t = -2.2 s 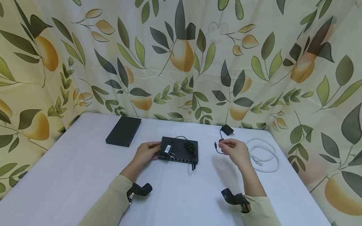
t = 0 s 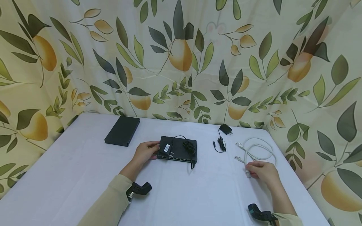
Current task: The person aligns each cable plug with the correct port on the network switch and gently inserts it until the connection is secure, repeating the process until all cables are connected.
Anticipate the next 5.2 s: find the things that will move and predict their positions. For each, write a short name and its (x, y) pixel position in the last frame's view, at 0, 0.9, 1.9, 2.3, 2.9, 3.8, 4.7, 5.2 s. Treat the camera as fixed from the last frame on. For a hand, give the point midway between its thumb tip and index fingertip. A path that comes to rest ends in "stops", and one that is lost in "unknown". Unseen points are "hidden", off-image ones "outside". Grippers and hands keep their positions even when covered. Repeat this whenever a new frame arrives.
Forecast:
white ethernet cable: (259, 158) (257, 162) (250, 166) (247, 166) (244, 177) (244, 177) (242, 197) (227, 202)
right hand: (254, 167) (247, 170) (233, 173) (230, 172) (234, 166) (232, 167) (230, 174) (225, 181)

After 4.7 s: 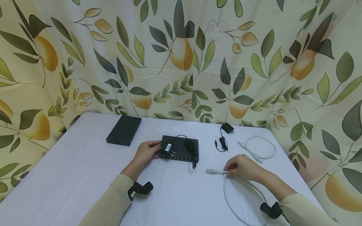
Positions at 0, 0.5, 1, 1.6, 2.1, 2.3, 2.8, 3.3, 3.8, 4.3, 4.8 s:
white ethernet cable: (243, 198) (228, 202) (215, 205) (210, 205) (210, 205) (210, 205) (208, 206) (199, 207) (184, 208) (164, 207) (153, 204)
right hand: (232, 173) (227, 181) (217, 186) (217, 183) (208, 179) (206, 180) (202, 182) (197, 184) (192, 183) (184, 178) (179, 175)

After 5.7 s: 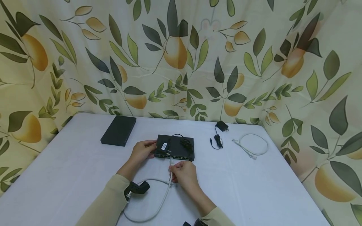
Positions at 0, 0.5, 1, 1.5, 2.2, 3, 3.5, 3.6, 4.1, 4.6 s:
white ethernet cable: (149, 198) (148, 195) (148, 193) (150, 194) (150, 193) (150, 193) (149, 192) stops
left hand: (163, 143) (163, 143) (162, 141) (167, 135) (167, 135) (166, 135) (166, 138) stops
right hand: (177, 168) (177, 166) (177, 165) (177, 165) (178, 163) (176, 165) (177, 163) (177, 163) (177, 163) (187, 157)

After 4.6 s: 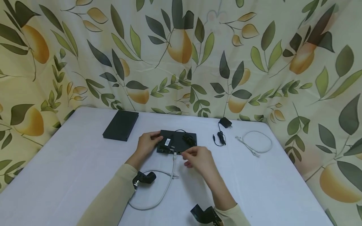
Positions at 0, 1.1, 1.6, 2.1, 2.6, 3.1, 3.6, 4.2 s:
black network switch with power adapter on top: (177, 143) (177, 142) (175, 140) (171, 133) (167, 128) (165, 124) stops
white ethernet cable: (152, 187) (152, 187) (152, 187) (146, 175) (145, 166) (144, 161) (142, 158) (141, 157)
left hand: (168, 134) (167, 136) (165, 134) (161, 128) (159, 122) (157, 119) (156, 117) (141, 108)
right hand: (190, 154) (201, 148) (199, 146) (194, 139) (190, 132) (188, 129) (186, 127) (186, 126)

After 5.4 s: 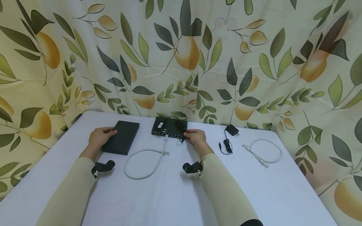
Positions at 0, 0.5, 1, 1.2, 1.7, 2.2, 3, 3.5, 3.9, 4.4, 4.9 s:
black network switch with power adapter on top: (170, 127) (170, 127) (170, 128) (169, 128) (170, 128) (169, 128) (162, 127) (157, 127) (151, 126) (147, 125) (146, 126)
white ethernet cable: (144, 163) (144, 163) (144, 163) (144, 163) (144, 163) (144, 163) (142, 164) (140, 164) (137, 164) (134, 163) (119, 169)
plain black network switch: (121, 137) (113, 151) (108, 163) (107, 167) (102, 179) (96, 193) (96, 196) stops
left hand: (121, 130) (113, 142) (108, 153) (107, 156) (103, 166) (97, 178) stops
right hand: (191, 133) (192, 133) (192, 132) (191, 132) (191, 132) (192, 132) (184, 132) (179, 131) (172, 131) (168, 130) (168, 130)

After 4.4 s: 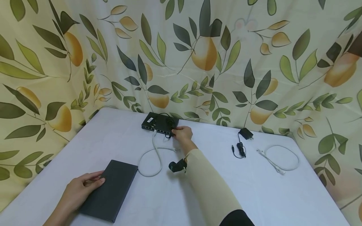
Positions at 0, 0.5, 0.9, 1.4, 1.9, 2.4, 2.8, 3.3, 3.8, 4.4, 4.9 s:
plain black network switch: (111, 190) (110, 190) (110, 189) (110, 190) (111, 192) (120, 202) (138, 204) (158, 204) (177, 204) (185, 202) (190, 188)
left hand: (111, 175) (112, 176) (111, 175) (111, 175) (112, 178) (118, 191) (132, 196) (154, 194) (172, 196) (181, 192) (187, 178)
right hand: (180, 130) (181, 130) (152, 170) (135, 184) (136, 188) (146, 200) (162, 203) (183, 202) (200, 203) (208, 197) (213, 183)

